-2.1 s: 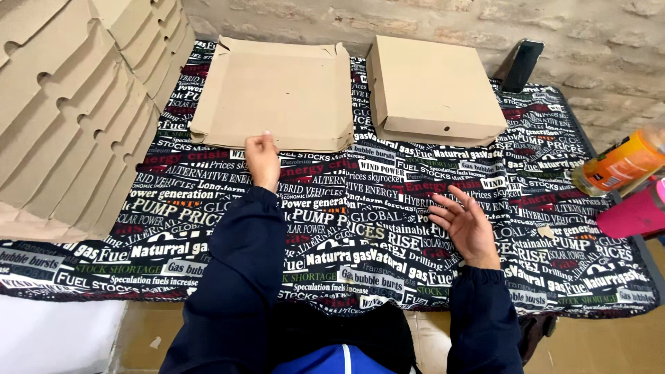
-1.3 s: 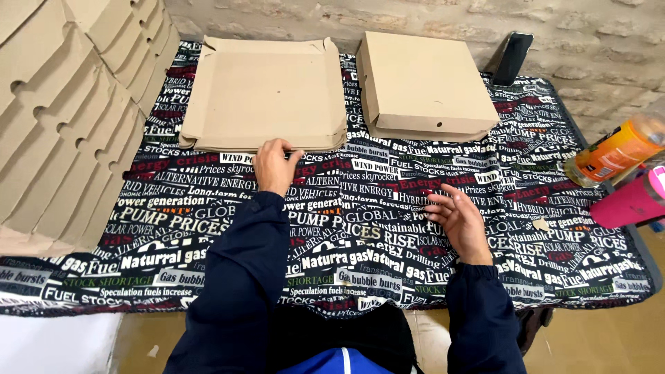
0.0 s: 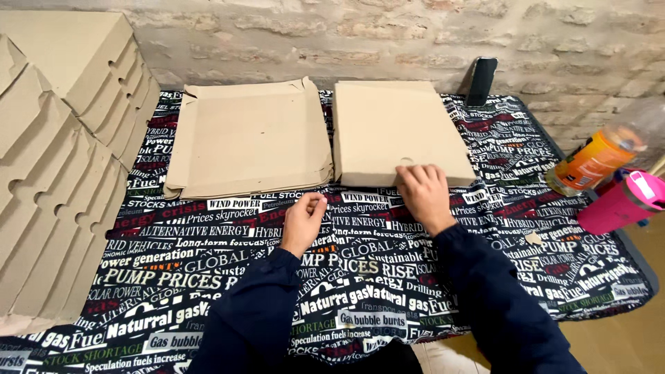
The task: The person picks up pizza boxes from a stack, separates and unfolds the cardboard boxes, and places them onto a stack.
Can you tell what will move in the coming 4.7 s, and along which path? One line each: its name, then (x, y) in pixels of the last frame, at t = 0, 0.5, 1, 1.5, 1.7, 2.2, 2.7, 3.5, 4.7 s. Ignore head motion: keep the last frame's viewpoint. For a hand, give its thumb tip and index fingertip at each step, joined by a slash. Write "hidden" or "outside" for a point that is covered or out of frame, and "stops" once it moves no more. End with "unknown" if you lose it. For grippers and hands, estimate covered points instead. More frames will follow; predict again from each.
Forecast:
brown cardboard pizza box: (398, 131) (399, 172) (387, 167) (353, 155) (352, 172) (384, 179) (383, 174) (390, 169) (390, 167)
left hand: (323, 201)/(322, 199) (322, 196)/(329, 192) (307, 198)/(301, 181) (288, 186)/(281, 171) (294, 188)/(279, 175) (332, 208)/(314, 192) (347, 222)/(329, 197) (365, 234)/(335, 202) (365, 233)/(338, 202)
right hand: (403, 183)/(399, 169) (402, 220)/(403, 200) (488, 182)/(518, 169) (424, 212)/(425, 217) (401, 221)/(396, 214) (414, 213)/(398, 207) (395, 217)/(390, 210) (390, 216)/(373, 216) (397, 209)/(395, 205)

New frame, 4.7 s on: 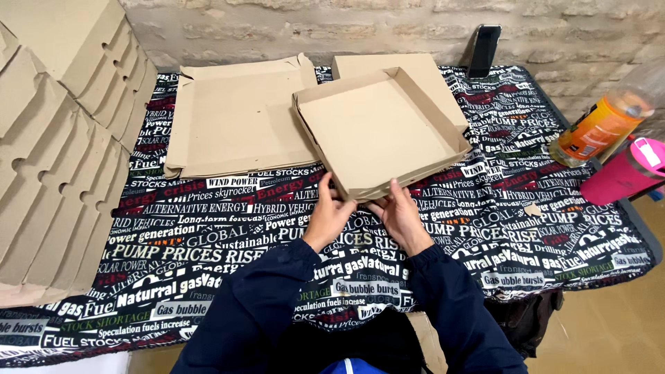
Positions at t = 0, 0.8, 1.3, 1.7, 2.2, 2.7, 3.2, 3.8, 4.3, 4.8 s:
brown cardboard pizza box: (380, 134) (388, 138) (363, 132) (374, 118) (388, 111) (361, 143) (324, 132) (361, 147) (368, 141) (343, 183)
left hand: (359, 203)/(333, 174) (361, 201)/(353, 191) (282, 157)/(263, 147) (270, 156)/(258, 143) (285, 161)/(275, 147) (267, 159)/(277, 158) (264, 158)/(259, 157) (263, 158)/(268, 156) (241, 158)/(262, 155) (266, 168)/(271, 170)
right hand: (392, 180)/(391, 177) (398, 189)/(413, 176) (398, 193)/(408, 179) (416, 185)/(422, 175) (437, 164)/(439, 163) (425, 170)/(427, 166) (463, 170)/(407, 156) (416, 171)/(415, 167) (434, 166)/(427, 161) (431, 173)/(422, 172)

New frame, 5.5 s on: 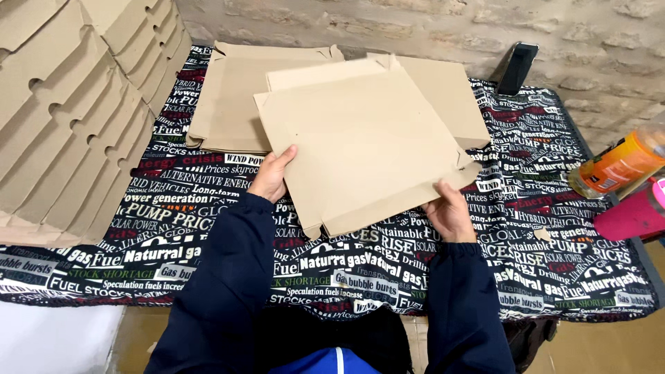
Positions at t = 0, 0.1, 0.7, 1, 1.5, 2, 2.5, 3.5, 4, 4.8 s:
brown cardboard pizza box: (361, 145) (364, 153) (303, 104) (271, 94) (270, 95) (271, 95) (258, 75) stops
brown cardboard pizza box: (442, 93) (442, 93) (442, 93) (442, 93) (442, 93) (442, 93) (442, 93) (402, 54) (392, 82) (432, 117)
left hand: (296, 145)/(299, 142) (297, 145)/(300, 144) (250, 131)/(252, 130) (257, 145)/(258, 143) (273, 147)/(273, 147) (291, 145)/(291, 152) (326, 163)/(318, 169) (323, 162)/(317, 171) (348, 171)/(348, 170) (357, 174)/(346, 166)
right hand: (453, 179)/(435, 166) (442, 183)/(437, 169) (456, 179)/(435, 166) (445, 179)/(424, 168) (439, 179)/(420, 169) (434, 180)/(417, 170) (411, 174)/(416, 163) (415, 127)/(413, 104) (412, 181)/(410, 158) (446, 184)/(456, 160)

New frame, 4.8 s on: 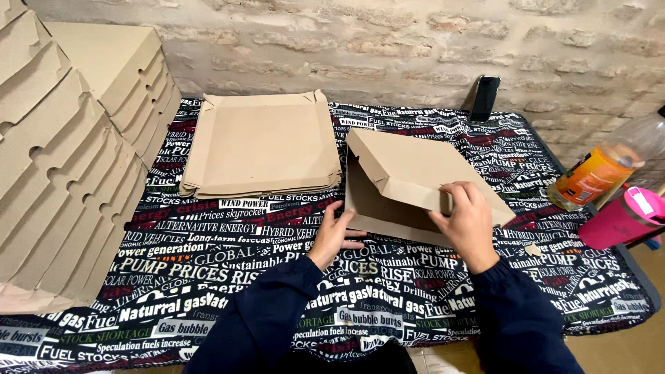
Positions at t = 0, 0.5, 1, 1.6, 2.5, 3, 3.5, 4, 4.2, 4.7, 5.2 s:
brown cardboard pizza box: (421, 182) (409, 185) (375, 130) (372, 162) (390, 162) (394, 161) (394, 161) (394, 161) (394, 162) (398, 167) (398, 166)
left hand: (350, 210)/(339, 202) (333, 210)/(329, 191) (273, 192)/(268, 170) (307, 191)/(303, 170) (334, 190)/(333, 178) (345, 200)/(328, 181) (334, 195)/(334, 194) (353, 197)/(358, 195) (353, 199)/(359, 198) (336, 204)/(333, 191) (340, 206)/(334, 193)
right hand: (435, 212)/(442, 189) (469, 187)/(478, 172) (475, 185)/(471, 186) (426, 209)/(401, 206) (396, 208)/(379, 213) (402, 203)/(387, 212) (396, 203)/(380, 214) (393, 204)/(380, 215) (395, 204)/(381, 215) (403, 195)/(397, 204) (404, 198)/(404, 203)

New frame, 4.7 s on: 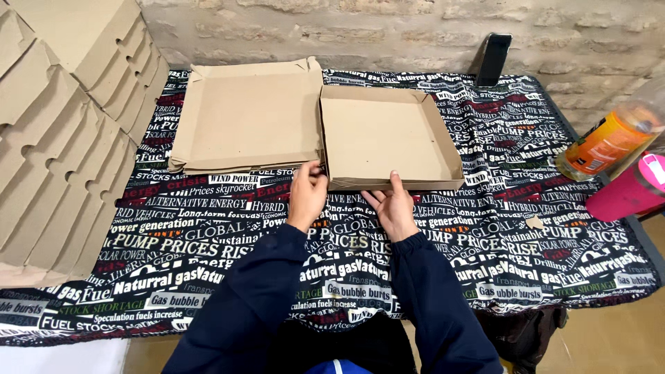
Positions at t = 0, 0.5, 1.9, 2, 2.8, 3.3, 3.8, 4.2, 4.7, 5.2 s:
brown cardboard pizza box: (387, 138) (389, 138) (360, 138) (352, 131) (327, 150) (324, 152) (319, 150) (321, 150) (321, 152) (317, 156)
left hand: (324, 179)/(322, 165) (329, 181)/(324, 167) (292, 158)/(284, 148) (295, 162)/(281, 149) (259, 162)/(250, 151) (260, 163)/(252, 151) (254, 162)/(245, 153) (255, 163)/(245, 153) (252, 162)/(242, 154) (248, 163)/(237, 157)
right hand: (394, 169)/(390, 178) (396, 171)/(398, 177) (407, 179)/(412, 172) (402, 181)/(408, 169) (444, 166)/(439, 166) (436, 167)/(433, 168) (428, 173)/(426, 169) (431, 180)/(428, 165) (445, 172)/(432, 167) (425, 184)/(422, 174)

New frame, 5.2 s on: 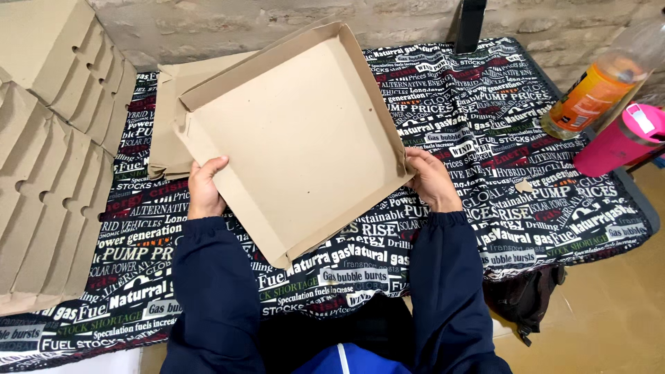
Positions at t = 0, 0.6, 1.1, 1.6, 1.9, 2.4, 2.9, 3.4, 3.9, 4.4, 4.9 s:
brown cardboard pizza box: (294, 143) (295, 141) (299, 135) (303, 137) (305, 138) (319, 136) (338, 127) (320, 109) (218, 120) (222, 110) (222, 108)
left hand: (224, 159)/(213, 154) (223, 157)/(211, 152) (225, 156)/(213, 150) (231, 155)/(220, 150) (229, 150)/(221, 144) (227, 144)/(230, 144) (253, 144)/(255, 144) (260, 149)/(255, 140) (201, 155)/(202, 159) (214, 150)/(226, 154) (225, 153)/(228, 157)
right hand: (408, 160)/(404, 150) (425, 146)/(414, 136) (426, 144)/(424, 129) (412, 141)/(428, 131) (426, 140)/(422, 138) (416, 143)/(390, 136) (399, 149)/(388, 142) (401, 149)/(386, 138) (395, 150)/(374, 144) (389, 152)/(369, 147) (387, 154)/(367, 148)

